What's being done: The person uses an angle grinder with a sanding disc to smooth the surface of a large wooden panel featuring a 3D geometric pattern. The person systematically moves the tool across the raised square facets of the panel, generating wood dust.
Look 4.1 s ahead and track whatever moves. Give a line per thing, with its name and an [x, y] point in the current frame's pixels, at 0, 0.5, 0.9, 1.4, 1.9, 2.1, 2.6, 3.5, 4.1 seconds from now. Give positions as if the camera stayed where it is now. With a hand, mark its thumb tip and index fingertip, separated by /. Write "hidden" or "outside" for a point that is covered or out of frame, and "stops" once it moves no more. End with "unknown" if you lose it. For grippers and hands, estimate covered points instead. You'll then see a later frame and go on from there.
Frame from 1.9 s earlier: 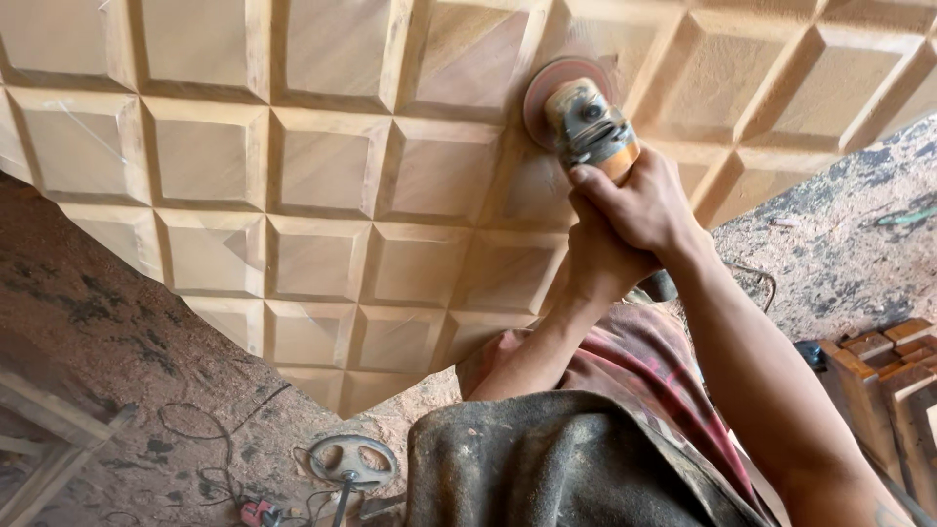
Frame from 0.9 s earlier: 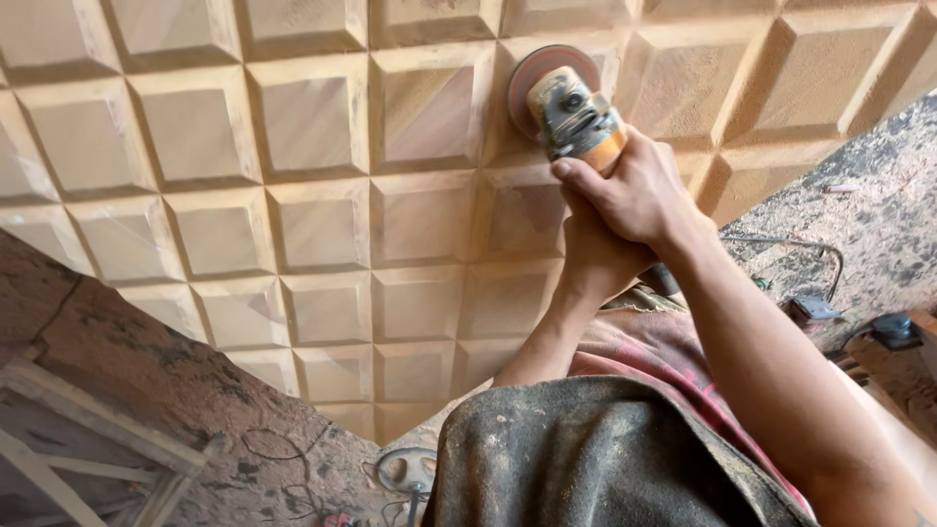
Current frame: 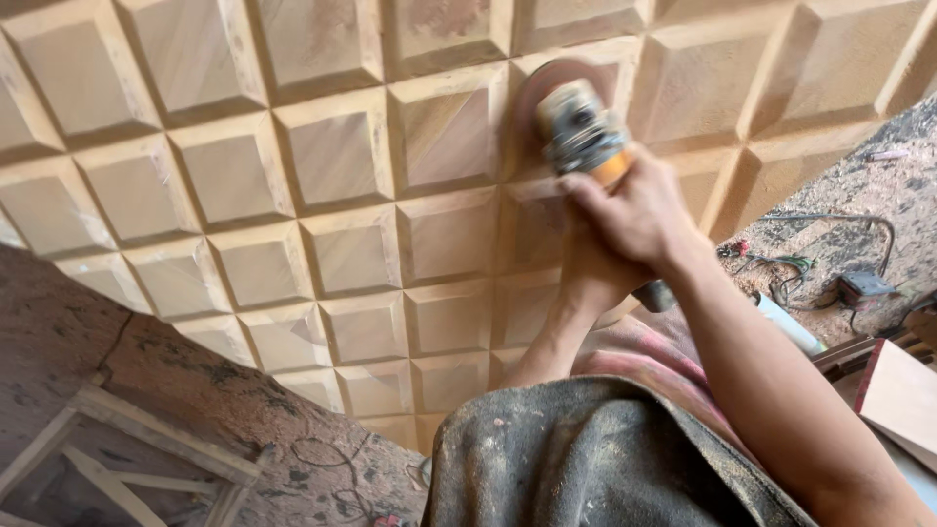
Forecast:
orange angle grinder with sanding disc: [589, 143] [588, 154] [617, 116] [612, 117] [598, 75] [554, 114] [567, 73] [576, 116] [575, 96]
left hand: [679, 233]/[644, 183] [688, 246]/[650, 198] [695, 219]/[642, 165] [709, 219]/[660, 172] [695, 192]/[613, 130] [642, 218]/[564, 160] [656, 191]/[583, 142] [681, 208]/[600, 163] [667, 203]/[595, 149]
right hand: [570, 181]/[581, 155] [576, 190]/[592, 155] [587, 162]/[597, 135] [588, 159]/[600, 140] [576, 121]/[601, 143] [532, 154]/[555, 169] [564, 98]/[583, 134] [560, 144]/[581, 178] [562, 119]/[578, 160]

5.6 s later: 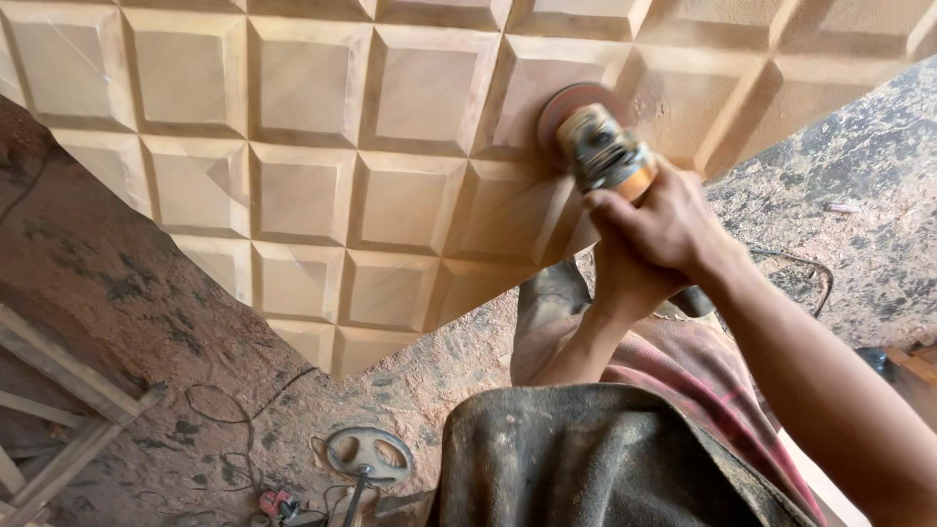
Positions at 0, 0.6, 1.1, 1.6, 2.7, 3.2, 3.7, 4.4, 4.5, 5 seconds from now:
orange angle grinder with sanding disc: [612, 161] [649, 128] [623, 112] [687, 109] [662, 178] [690, 177] [614, 219] [671, 199] [706, 181] [673, 186]
left hand: [712, 255]/[655, 189] [722, 249]/[669, 178] [707, 237]/[659, 177] [736, 247]/[668, 176] [698, 295]/[649, 233] [703, 302]/[676, 243] [682, 317]/[651, 253] [704, 310]/[685, 253] [712, 300]/[693, 246] [698, 304]/[679, 257]
right hand: [597, 198]/[612, 163] [625, 161]/[638, 145] [608, 148]/[615, 141] [669, 150]/[672, 171] [640, 211]/[643, 227] [670, 201]/[666, 205] [602, 250]/[614, 219] [658, 223]/[657, 217] [689, 201]/[677, 216] [667, 208]/[663, 199]

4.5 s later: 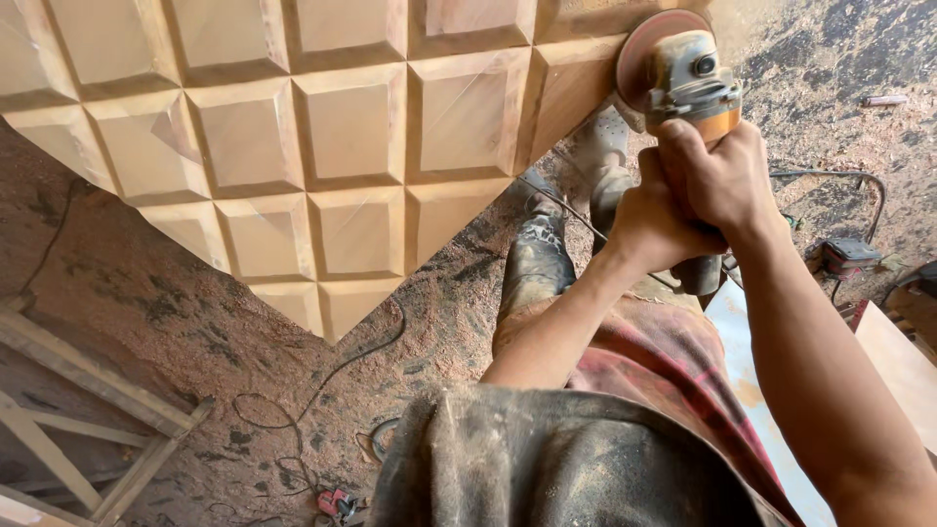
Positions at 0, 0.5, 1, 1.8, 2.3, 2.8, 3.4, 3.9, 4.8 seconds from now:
orange angle grinder with sanding disc: [694, 100] [653, 114] [614, 142] [615, 145] [682, 135] [653, 164] [652, 186] [620, 201] [603, 184]
left hand: [726, 236]/[699, 177] [712, 244]/[684, 193] [694, 242]/[662, 193] [674, 239]/[624, 177] [719, 249]/[691, 209] [710, 275]/[682, 226] [724, 278]/[697, 230] [731, 276]/[696, 233] [726, 238]/[683, 196]
right hand: [667, 129]/[665, 148] [636, 145]/[640, 134] [599, 179]/[608, 167] [589, 176]/[609, 152] [658, 160]/[662, 156] [641, 204]/[651, 179] [642, 223]/[660, 191] [620, 241]/[641, 186] [604, 223]/[624, 158]

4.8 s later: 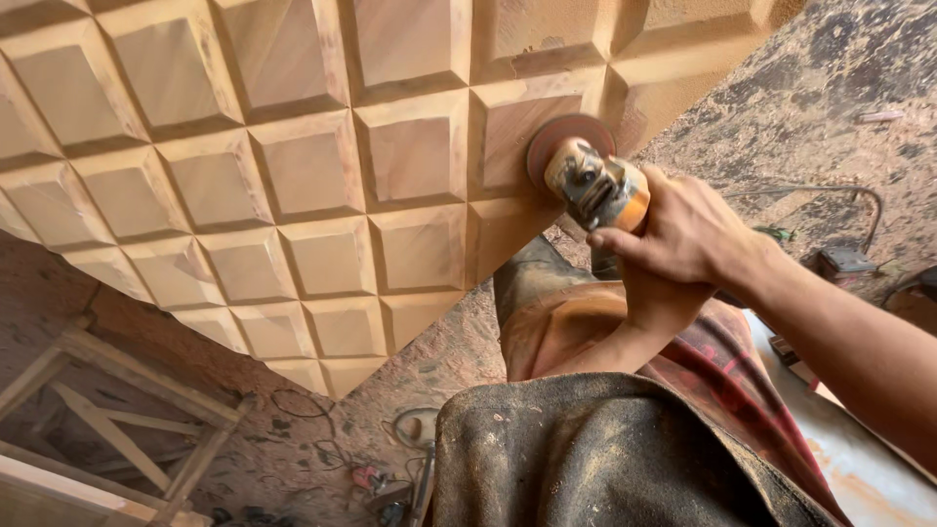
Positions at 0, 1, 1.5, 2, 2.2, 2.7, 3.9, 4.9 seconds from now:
orange angle grinder with sanding disc: [602, 192] [616, 116] [789, 92] [591, 185] [674, 125] [628, 114] [721, 71] [678, 81]
left hand: [734, 241]/[686, 200] [697, 232]/[657, 167] [813, 235]/[753, 176] [716, 243]/[673, 205] [771, 212]/[723, 165] [708, 208]/[665, 162] [759, 225]/[709, 164] [738, 202]/[691, 142]
right hand: [602, 232]/[622, 165] [598, 160]/[609, 143] [762, 141]/[754, 140] [597, 235]/[612, 190] [659, 175]/[669, 157] [604, 155]/[617, 139] [693, 121]/[694, 130] [647, 112]/[660, 119]

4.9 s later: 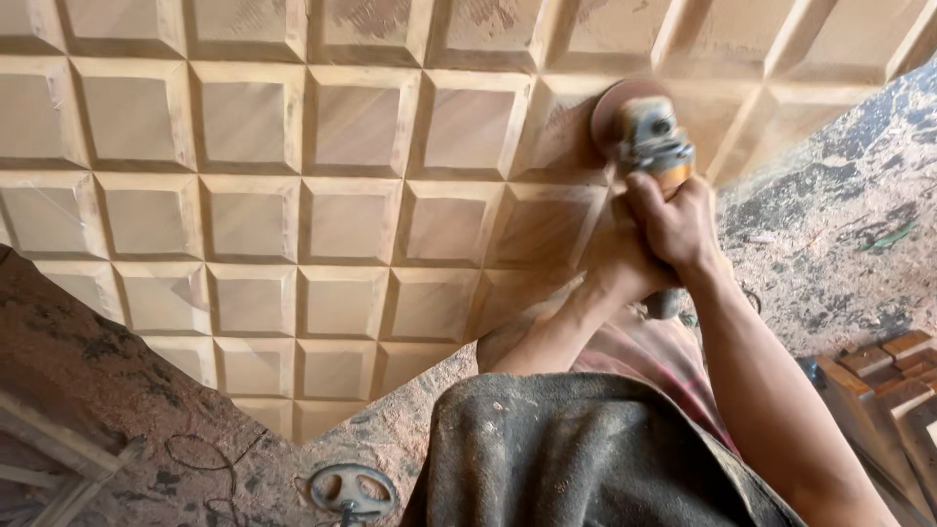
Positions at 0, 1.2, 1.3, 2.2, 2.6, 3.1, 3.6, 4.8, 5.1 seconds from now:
orange angle grinder with sanding disc: [657, 155] [675, 153] [661, 159] [626, 199] [648, 165] [654, 152] [636, 142] [617, 123] [631, 134]
left hand: [691, 261]/[657, 207] [712, 256]/[687, 209] [707, 257]/[678, 212] [729, 263]/[695, 228] [750, 236]/[712, 198] [729, 257]/[688, 212] [688, 257]/[656, 214] [678, 240]/[637, 196] [692, 246]/[651, 202]
right hand: [636, 173]/[639, 183] [653, 182]/[659, 176] [643, 193]/[654, 183] [635, 235]/[642, 189] [648, 203]/[656, 178] [651, 192]/[655, 169] [621, 175]/[631, 162] [607, 159]/[608, 151] [614, 171]/[618, 155]

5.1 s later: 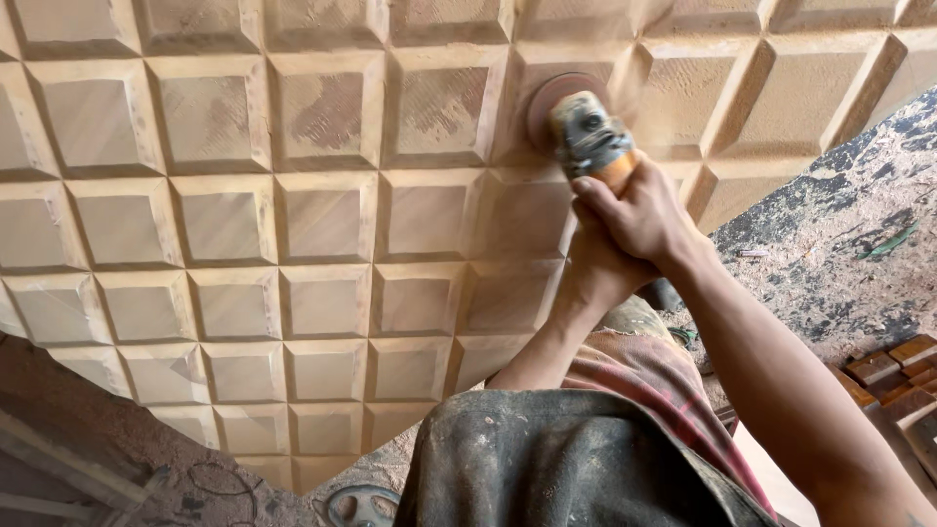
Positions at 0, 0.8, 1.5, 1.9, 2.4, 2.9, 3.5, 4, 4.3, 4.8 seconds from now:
orange angle grinder with sanding disc: [597, 149] [658, 138] [636, 169] [681, 114] [669, 120] [663, 137] [696, 155] [480, 157] [555, 148] [516, 140]
left hand: [668, 255]/[627, 214] [687, 251]/[652, 207] [733, 260]/[691, 215] [754, 222]/[709, 181] [723, 234]/[694, 197] [686, 263]/[662, 233] [685, 267]/[657, 253] [583, 236]/[507, 196] [641, 246]/[562, 194] [609, 253]/[537, 194]
right hand: [581, 187]/[586, 171] [638, 168]/[633, 180] [635, 206]/[635, 184] [666, 152]/[674, 134] [652, 150]/[648, 151] [640, 156]/[632, 172] [670, 180]/[659, 206] [467, 199]/[485, 180] [544, 182]/[558, 187] [507, 180]/[524, 184]

